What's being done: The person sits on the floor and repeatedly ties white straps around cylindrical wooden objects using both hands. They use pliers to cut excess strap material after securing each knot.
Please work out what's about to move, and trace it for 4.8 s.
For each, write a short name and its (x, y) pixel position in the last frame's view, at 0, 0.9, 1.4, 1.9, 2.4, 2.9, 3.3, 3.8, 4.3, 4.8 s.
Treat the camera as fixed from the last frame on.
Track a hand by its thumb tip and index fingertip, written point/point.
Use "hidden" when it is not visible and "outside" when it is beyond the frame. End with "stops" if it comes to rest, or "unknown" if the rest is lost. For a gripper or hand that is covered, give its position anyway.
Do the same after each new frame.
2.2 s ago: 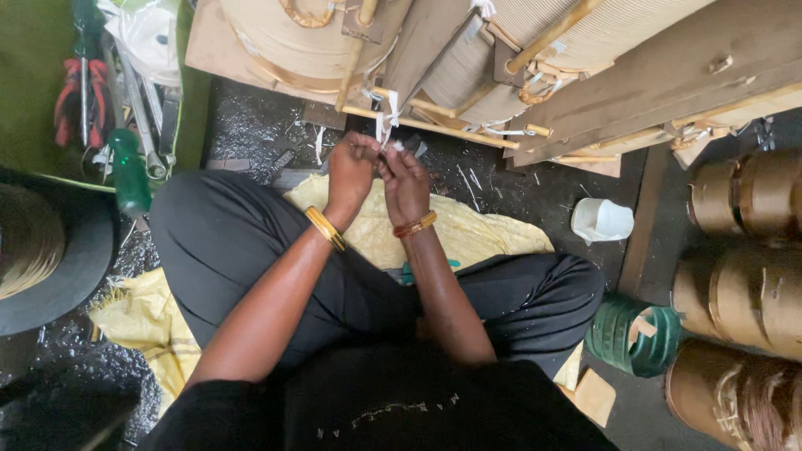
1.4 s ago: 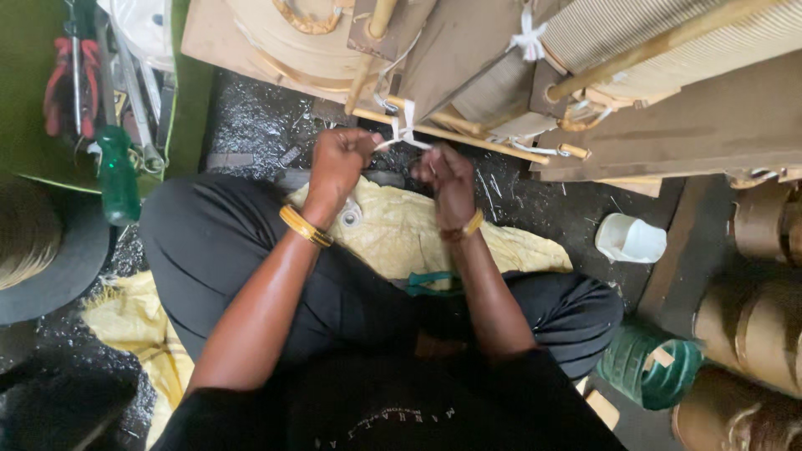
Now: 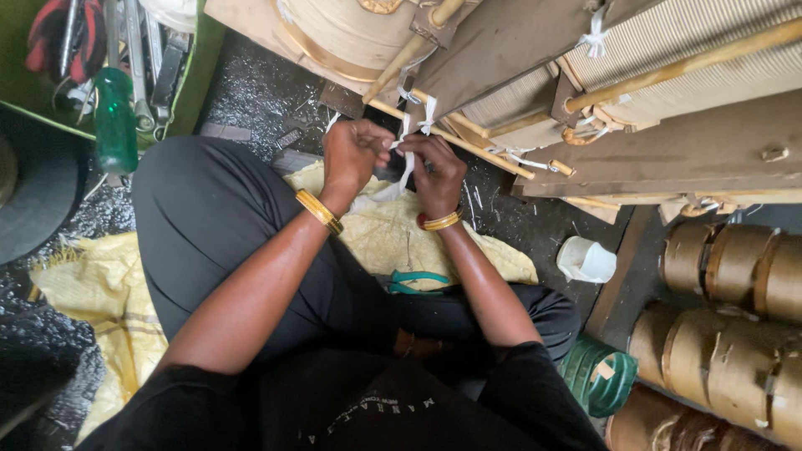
teal-handled pliers: (411, 282) (411, 282) (411, 282) (411, 282) (396, 282) (447, 217) (426, 162) (426, 155) (419, 142) (414, 284)
long white cloth strap: (403, 169) (424, 186) (410, 159) (412, 132) (396, 157) (402, 128) (407, 134) (386, 171) (382, 164) (404, 166)
left hand: (385, 139)/(391, 134) (403, 146)/(404, 139) (407, 135)/(407, 143) (401, 131)/(403, 128) (404, 132)/(391, 131) (390, 141)/(395, 131) (404, 132)/(407, 137) (400, 138)/(400, 143) (397, 127)/(397, 132) (412, 136)/(418, 145)
right hand: (414, 155)/(405, 146) (423, 170)/(422, 163) (395, 202)/(391, 194) (390, 157)/(395, 145) (388, 291)/(393, 256) (429, 225)/(436, 221) (412, 173)/(414, 160) (408, 161)/(413, 149) (401, 146)/(411, 132) (418, 213)/(415, 192)

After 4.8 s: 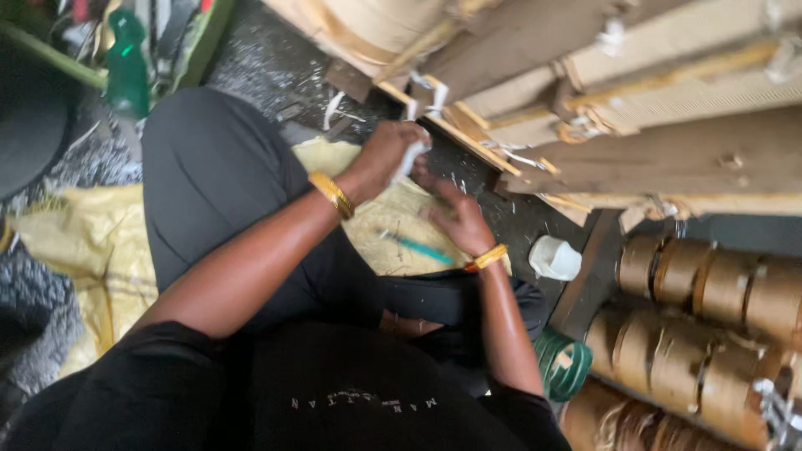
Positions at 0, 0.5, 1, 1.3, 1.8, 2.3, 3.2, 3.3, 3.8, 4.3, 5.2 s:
long white cloth strap: (409, 160) (576, 244) (509, 213) (522, 205) (541, 150) (506, 190) (524, 192) (523, 195) (507, 195) (515, 179) (538, 165)
left hand: (418, 132)/(423, 141) (454, 217)/(441, 199) (576, 126)/(590, 118) (495, 214)/(498, 207) (525, 138)/(539, 118) (516, 162)/(522, 172) (526, 160)/(534, 169) (527, 163)/(535, 169) (532, 155)/(533, 162) (525, 164)/(526, 164) (492, 165)/(504, 165)
right hand: (420, 205)/(417, 185) (612, 222)/(601, 220) (589, 143)/(594, 127) (548, 183)/(543, 176) (537, 149)/(549, 130) (550, 191)/(540, 182) (532, 207)/(550, 199) (547, 206)/(575, 195) (545, 187)/(539, 185) (551, 170)/(544, 166) (611, 169)/(596, 183)

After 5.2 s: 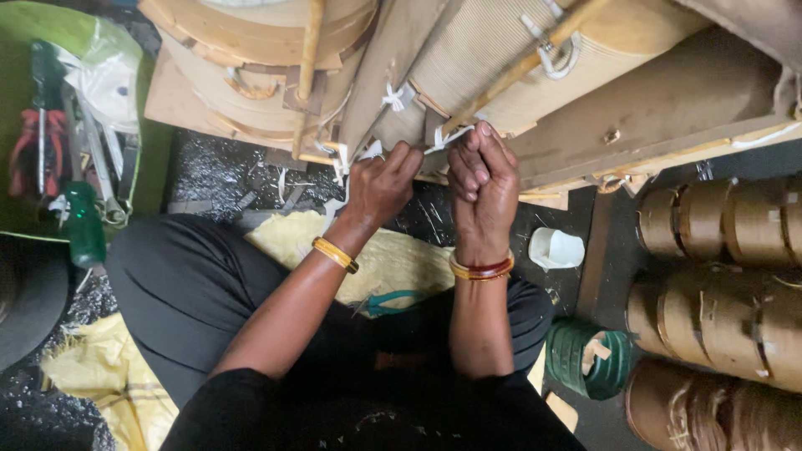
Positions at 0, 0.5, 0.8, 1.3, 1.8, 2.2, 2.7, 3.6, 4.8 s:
teal-handled pliers: (387, 303) (387, 303) (387, 303) (387, 303) (387, 303) (387, 303) (387, 303) (454, 244) (446, 172)
long white cloth strap: (432, 149) (409, 174) (424, 178) (430, 184) (426, 186) (463, 171) (450, 176) (417, 168) (399, 197)
left hand: (405, 163)/(412, 160) (422, 167)/(421, 158) (423, 154)/(426, 139) (427, 158)/(421, 138) (421, 158)/(432, 136) (415, 169)/(420, 161) (415, 172)/(421, 158) (432, 147)/(435, 150) (414, 149)/(416, 159)
right hand: (488, 128)/(478, 148) (443, 167)/(437, 150) (441, 168)/(434, 159) (449, 167)/(438, 157) (434, 166)/(439, 161) (477, 139)/(464, 146) (476, 148)/(466, 149) (441, 236)/(435, 235) (428, 179)/(435, 188)

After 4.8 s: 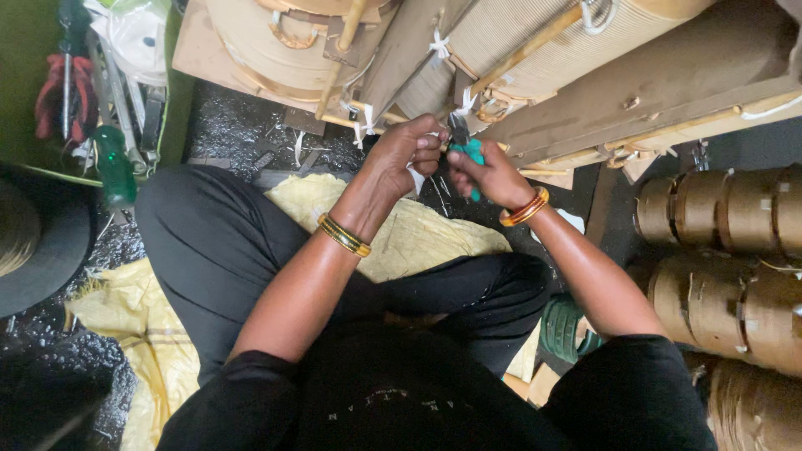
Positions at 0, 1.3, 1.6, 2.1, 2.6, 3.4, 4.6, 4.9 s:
teal-handled pliers: (465, 148) hidden (422, 266) stops
long white cloth strap: (420, 169) (353, 20) (348, 110) (358, 84) (366, 79) (356, 114) (346, 132) (349, 89)
left hand: (437, 123)/(439, 132) (314, 18)/outside (333, 10)/outside (328, 121)/(335, 109) (344, 87)/(341, 63) (337, 88)/(352, 91) (348, 86)/(357, 97) (355, 90)/(355, 87)
right hand: (448, 153)/(453, 163) (375, 25)/(380, 24) (360, 24)/(351, 5) (335, 86)/(340, 85) (353, 95)/(347, 82) (371, 113)/(367, 113) (373, 83)/(365, 95) (371, 100)/(362, 92)

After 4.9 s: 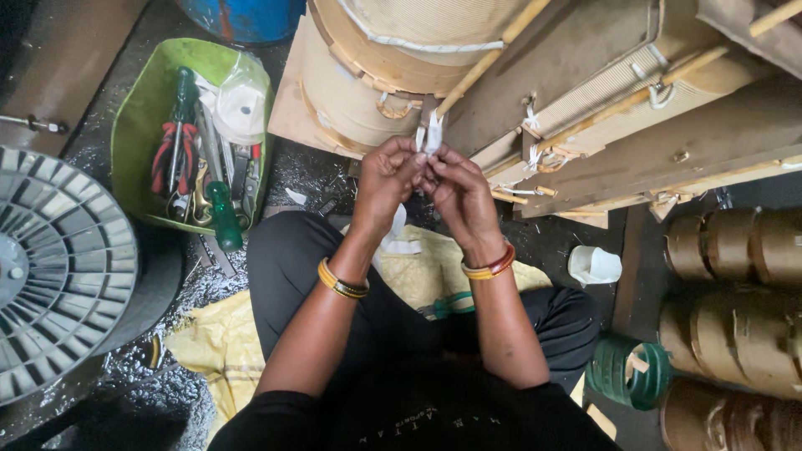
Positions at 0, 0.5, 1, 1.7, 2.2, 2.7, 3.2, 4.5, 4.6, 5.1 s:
teal-handled pliers: (449, 304) (449, 304) (449, 304) (449, 304) (449, 304) (449, 304) (449, 304) (444, 303) (442, 307) (468, 256)
long white cloth strap: (420, 153) (432, 156) (439, 116) (426, 191) (424, 187) (430, 185) (467, 143) (425, 186) (418, 191) (418, 154)
left hand: (424, 153)/(423, 151) (406, 169)/(418, 145) (398, 152)/(404, 135) (408, 149)/(409, 140) (420, 155)/(420, 122) (405, 155)/(410, 144) (390, 161)/(397, 151) (417, 146)/(420, 158) (423, 150)/(421, 164) (426, 141)/(428, 140)
right hand: (439, 162)/(430, 155) (442, 157)/(433, 180) (452, 108)/(448, 116) (437, 160)/(431, 150) (428, 163)/(425, 153) (440, 163)/(433, 152) (506, 118)/(488, 120) (455, 292)/(448, 263) (456, 314)/(451, 285) (469, 260)/(456, 253)

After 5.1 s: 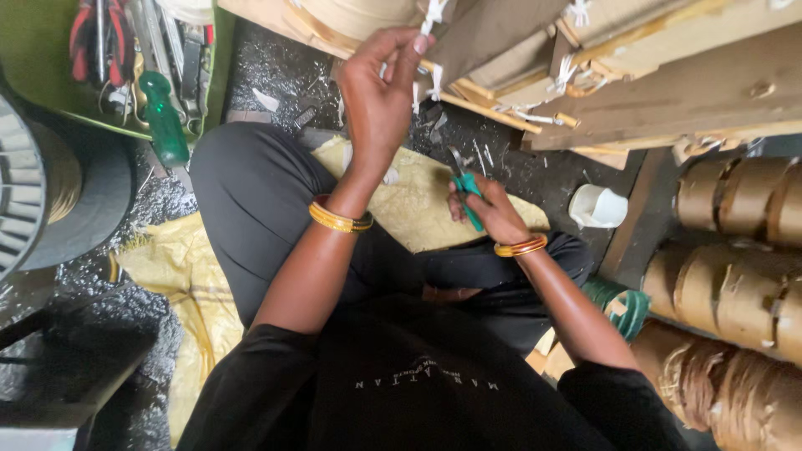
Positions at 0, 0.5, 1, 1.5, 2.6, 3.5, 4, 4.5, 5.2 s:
teal-handled pliers: (467, 192) (446, 92) (444, 85) (432, 81) (421, 75) (429, 259) stops
long white cloth strap: (411, 56) (419, 44) (400, 66) (383, 104) (374, 120) (418, 165) (683, 194) (680, 93) outside
left hand: (423, 37)/(427, 37) (414, 39)/(427, 54) (409, 40)/(421, 54) (401, 28)/(394, 46) (400, 36)/(391, 56) (419, 143)/(430, 137) outside unknown
right hand: (465, 199)/(452, 190) (430, 106)/(435, 97) (426, 95)/(432, 78) (415, 93)/(421, 80) (400, 86)/(409, 101) (427, 210)/(423, 163) outside outside outside

